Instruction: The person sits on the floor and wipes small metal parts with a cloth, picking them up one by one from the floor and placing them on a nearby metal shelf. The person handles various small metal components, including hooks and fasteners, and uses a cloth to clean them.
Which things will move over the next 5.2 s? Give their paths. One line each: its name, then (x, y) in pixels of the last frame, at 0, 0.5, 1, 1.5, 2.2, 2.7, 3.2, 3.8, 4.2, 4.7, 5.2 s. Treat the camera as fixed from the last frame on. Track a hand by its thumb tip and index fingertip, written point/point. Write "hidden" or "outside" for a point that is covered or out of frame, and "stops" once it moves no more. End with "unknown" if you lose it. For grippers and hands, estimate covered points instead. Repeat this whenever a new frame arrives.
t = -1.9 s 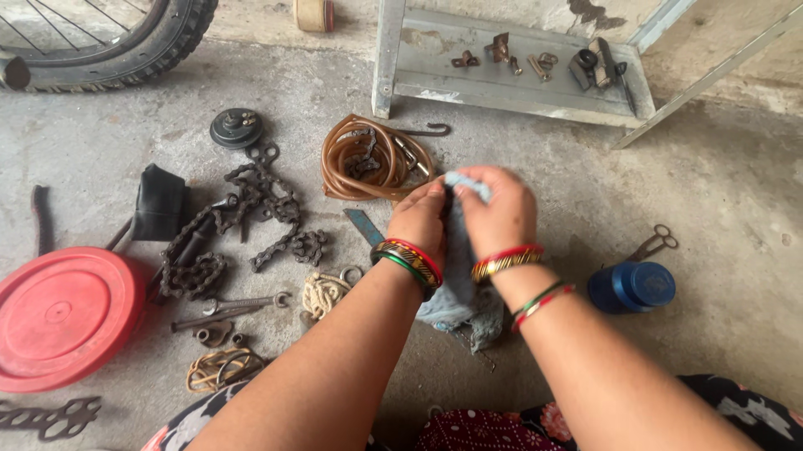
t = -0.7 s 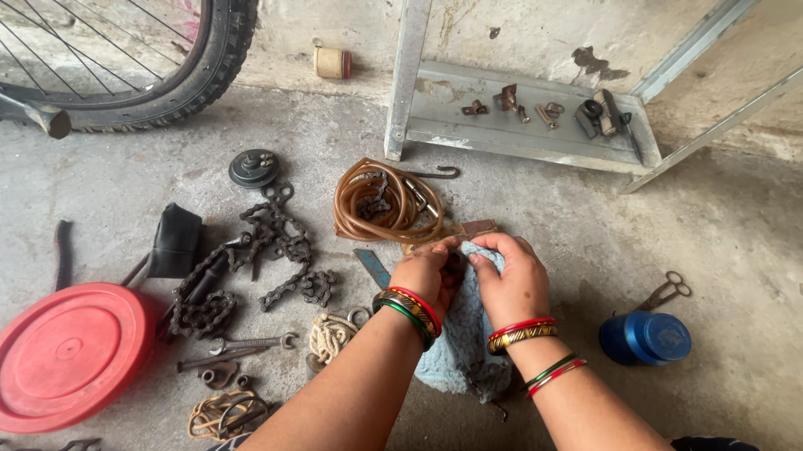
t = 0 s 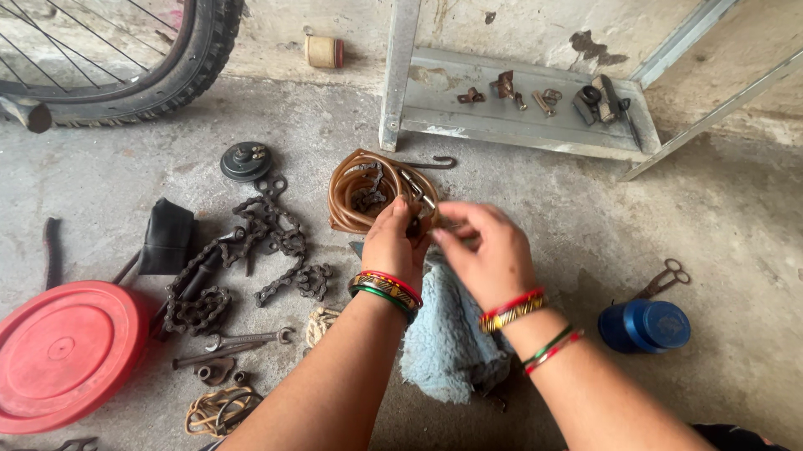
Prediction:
small dark metal ring fitting: (417, 227) (448, 214) (528, 110) (521, 110) stops
tangled cream rope: (319, 326) (319, 326) (319, 326) (319, 326) (319, 326) (319, 326) (319, 326) (319, 326) (329, 363) (344, 376) (340, 388)
left hand: (398, 206)/(409, 197) (414, 196)/(439, 185) (515, 145)/(504, 95) (507, 136)/(500, 96) (509, 139)/(504, 93) (502, 173)/(494, 111) (407, 281)/(394, 216) (269, 331)/(247, 264) (312, 330)/(331, 296) (343, 361)/(343, 312) (321, 338)/(329, 316)
right hand: (436, 242)/(438, 214) (438, 229)/(435, 206) (521, 123)/(519, 98) (514, 115)/(517, 102) (530, 102)/(520, 87) (517, 152)/(509, 131) (414, 276)/(407, 254) (353, 306)/(336, 281) (369, 315)/(350, 301) (379, 333)/(363, 318) (352, 339)/(355, 311)

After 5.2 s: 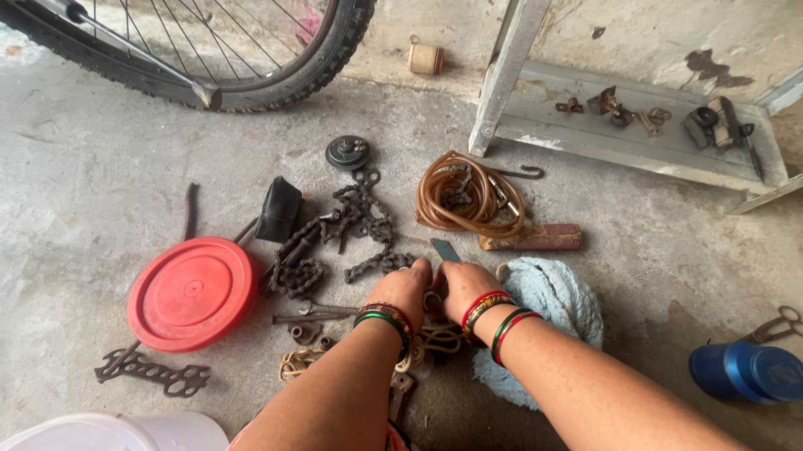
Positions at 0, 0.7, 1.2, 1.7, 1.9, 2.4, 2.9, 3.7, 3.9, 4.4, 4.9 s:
light blue cloth: (552, 313) (552, 313) (552, 313) (581, 329) (577, 334) (558, 324) (554, 344) (562, 321) (556, 320) (555, 323) (547, 321)
silver wire piece with coiled loop: (432, 301) (441, 283) (495, 271) (522, 276) (525, 270) (533, 261) (542, 251) hidden hidden hidden hidden
tangled cream rope: (424, 342) (432, 340) (401, 332) stops
left hand: (412, 296)/(421, 279) (429, 291)/(437, 266) (481, 273)/(489, 253) (516, 267)/(519, 267) (536, 267)/(530, 260) (525, 238)/(546, 235) (537, 249)/(549, 242) (552, 244)/(561, 232) (542, 242)/(553, 233) (546, 239)/(562, 240) (541, 225)/(550, 221)
right hand: (435, 305)/(440, 282) (453, 285)/(445, 274) (513, 276)/(505, 241) (552, 330)/(579, 278) (572, 312)/(589, 297) (563, 268)/(566, 246) (557, 278)/(559, 263) (561, 269)/(571, 251) (555, 272)/(569, 262) (551, 269)/(565, 250) (546, 258)/(546, 236)

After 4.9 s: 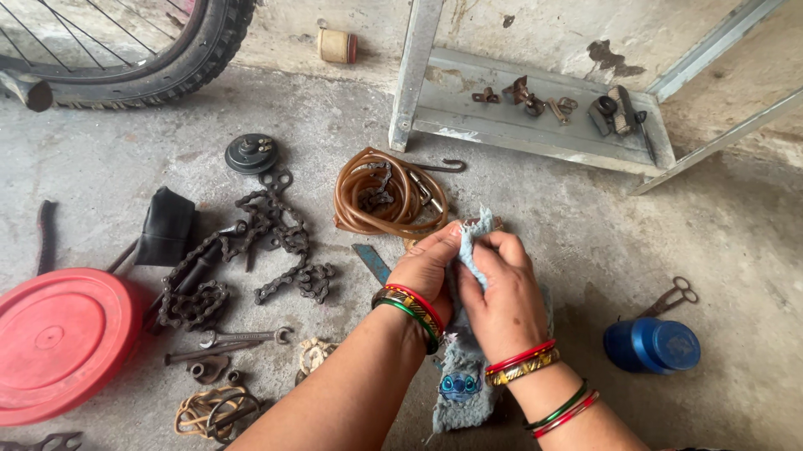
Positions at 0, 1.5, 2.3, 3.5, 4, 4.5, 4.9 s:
light blue cloth: (467, 351) (472, 346) (489, 332) (483, 336) stops
left hand: (458, 229)/(467, 223) (472, 241)/(458, 219) (492, 256)/(485, 238) (482, 244)/(465, 222) (478, 239)/(466, 224) (478, 239)/(460, 215) (483, 243)/(466, 223)
right hand: (464, 267)/(462, 244) (473, 262)/(479, 244) (493, 254)/(494, 241) (489, 248)/(488, 232) (489, 250)/(486, 236) (485, 256)/(482, 239) (496, 249)/(490, 241)

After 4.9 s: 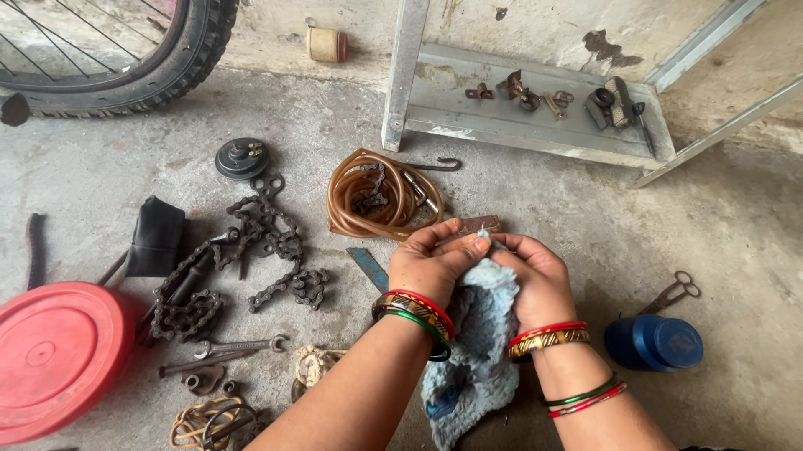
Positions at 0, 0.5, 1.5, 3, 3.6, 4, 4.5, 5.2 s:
light blue cloth: (477, 341) (459, 344) (465, 342) (479, 342) (468, 349) (466, 346) (467, 352) (465, 357)
silver wire piece with coiled loop: hidden (444, 228) (455, 234) (487, 228) (446, 233) hidden hidden hidden
left hand: (480, 243)/(463, 222) (448, 227)/(433, 222) (455, 233)/(445, 229) (478, 241)/(461, 218) (432, 227)/(456, 226) (418, 204)/(449, 215) (416, 203)/(452, 208) (427, 212)/(454, 229)
right hand: (494, 248)/(488, 239) (452, 277)/(458, 243) (464, 264)/(460, 247) (489, 247)/(483, 236) (458, 257)/(458, 238) (457, 261)/(448, 244) (471, 268)/(462, 247) (454, 276)/(450, 253)

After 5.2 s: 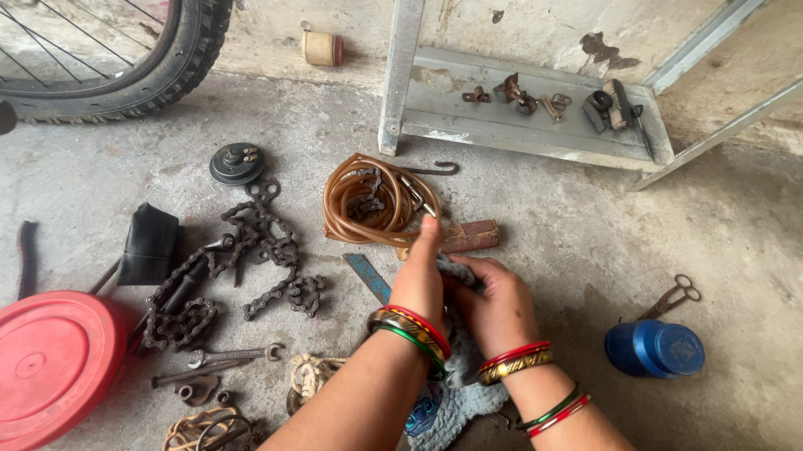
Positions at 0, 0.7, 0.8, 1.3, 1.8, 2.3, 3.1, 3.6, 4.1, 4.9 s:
light blue cloth: (462, 363) (450, 381) (456, 372) (469, 361) (471, 352) (466, 350) (473, 345) (464, 359) (472, 345) (465, 355)
left hand: (424, 218)/(451, 234) (409, 217)/(443, 237) (417, 216)/(452, 236) (435, 231)/(453, 242) (459, 256)/(453, 242) (440, 249)/(437, 239) (434, 252)/(444, 243) (435, 240)/(446, 245) (453, 244)/(454, 249) (431, 237)/(439, 248)
right hand: (450, 282)/(447, 258) (459, 291)/(438, 264) (463, 285)/(446, 257) (476, 279)/(466, 258) (478, 259)/(477, 239) (452, 269)/(456, 249) (480, 253)/(479, 232) (458, 271)/(461, 246) (477, 257)/(482, 244) (462, 271)/(461, 236)

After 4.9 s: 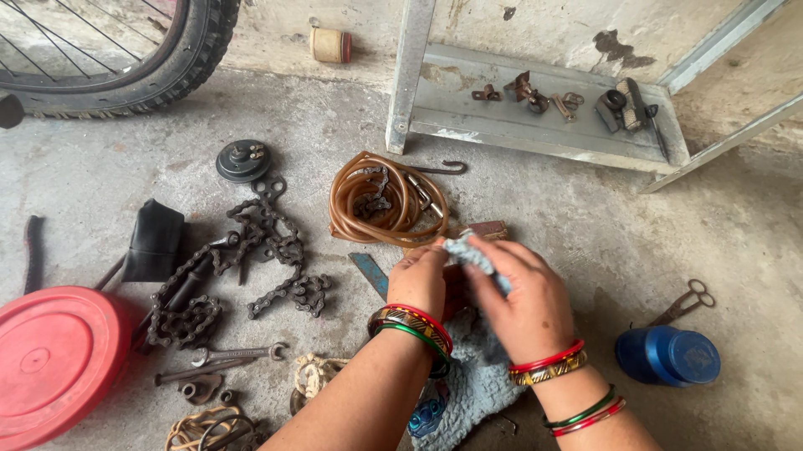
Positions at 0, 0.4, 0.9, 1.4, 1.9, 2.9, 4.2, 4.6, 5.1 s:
light blue cloth: (474, 361) (481, 344) (487, 338) (480, 352) (474, 357) (436, 351) stops
silver wire piece with coiled loop: (471, 258) (470, 258) (454, 260) (466, 265) (470, 261) (587, 231) hidden (612, 100) (612, 100)
left hand: (440, 239)/(448, 250) (455, 254)/(450, 245) (447, 255)/(434, 243) (472, 271)/(462, 251) (460, 253)/(445, 234) (508, 225)/(497, 192) (542, 146)/(533, 97) (544, 158)/(534, 99) (481, 304)/(491, 214)
right hand: (472, 274)/(471, 238) (483, 263)/(484, 250) (521, 246)/(516, 243) (486, 259)/(486, 243) (487, 270)/(483, 253) (529, 215)/(524, 197) unknown

